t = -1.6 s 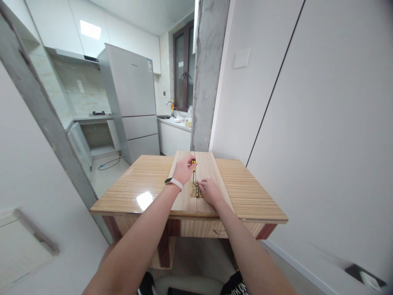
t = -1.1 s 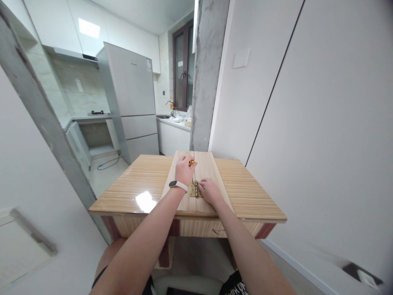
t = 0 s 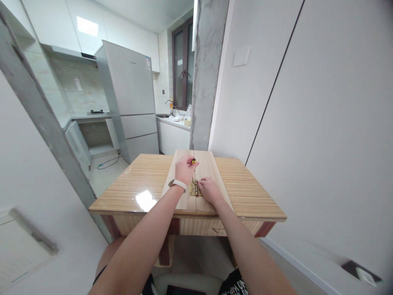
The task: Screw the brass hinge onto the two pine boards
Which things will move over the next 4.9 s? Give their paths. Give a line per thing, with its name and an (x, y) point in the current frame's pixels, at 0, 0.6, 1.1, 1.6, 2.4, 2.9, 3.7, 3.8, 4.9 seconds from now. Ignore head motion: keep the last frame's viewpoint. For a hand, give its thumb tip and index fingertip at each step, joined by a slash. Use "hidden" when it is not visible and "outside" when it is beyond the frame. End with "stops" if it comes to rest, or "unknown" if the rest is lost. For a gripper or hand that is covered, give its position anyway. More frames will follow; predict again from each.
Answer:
yellow and black screwdriver: (194, 167) (193, 166) (193, 166) (193, 167) (193, 168) (193, 167) (200, 167) (204, 168) (219, 180)
left hand: (197, 163)/(196, 160) (198, 164)/(196, 160) (196, 163)/(194, 161) (197, 163)/(195, 160) (196, 163)/(195, 160) (196, 164)/(194, 161) (201, 164)/(197, 161) (198, 164)/(196, 161) (194, 177)/(197, 178)
right hand: (199, 183)/(197, 184) (199, 183)/(196, 184) (199, 184)/(196, 184) (199, 183)/(197, 184) (199, 184)/(196, 184) (199, 184)/(196, 184) (195, 170)/(195, 161) (199, 169)/(199, 163) (215, 178)/(217, 174)

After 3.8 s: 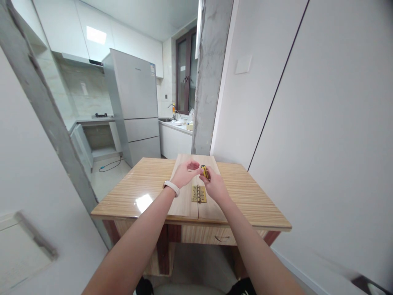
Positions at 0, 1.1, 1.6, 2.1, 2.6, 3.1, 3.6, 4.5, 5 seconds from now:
yellow and black screwdriver: (207, 175) (222, 187) (218, 195) (212, 203) (212, 204) (212, 204) (212, 205) (212, 173) (209, 173)
small dark screw: hidden (197, 183) hidden hidden hidden hidden hidden (205, 185) (203, 185)
left hand: (201, 170)/(199, 167) (196, 183)/(199, 184) (198, 184)/(200, 185) (198, 184)/(199, 185) (198, 184)/(200, 186) (201, 185)/(203, 187) (204, 185)/(205, 190) (203, 188)/(204, 185) (203, 188)/(204, 185)
right hand: (201, 176)/(201, 169) (218, 185)/(219, 181) (210, 195)/(212, 195) (207, 202)/(204, 200) (209, 205)/(203, 202) (209, 206)/(205, 203) (209, 206)/(206, 204) (211, 166)/(210, 167) (209, 167)/(208, 168)

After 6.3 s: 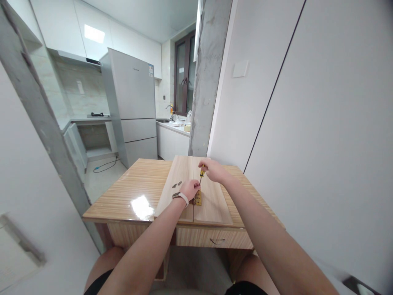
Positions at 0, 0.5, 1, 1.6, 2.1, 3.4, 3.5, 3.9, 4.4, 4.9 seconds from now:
left hand: (200, 187)/(200, 189) (196, 212)/(196, 189) (197, 211)/(193, 186) stops
right hand: (203, 169)/(200, 169) (200, 169)/(204, 171) (201, 173)/(201, 171) (195, 174)/(197, 173) (196, 176)/(200, 176) (203, 175)/(200, 172) (201, 175)/(200, 172) (203, 177)/(201, 173) (202, 176)/(201, 173) (200, 174)/(201, 172)

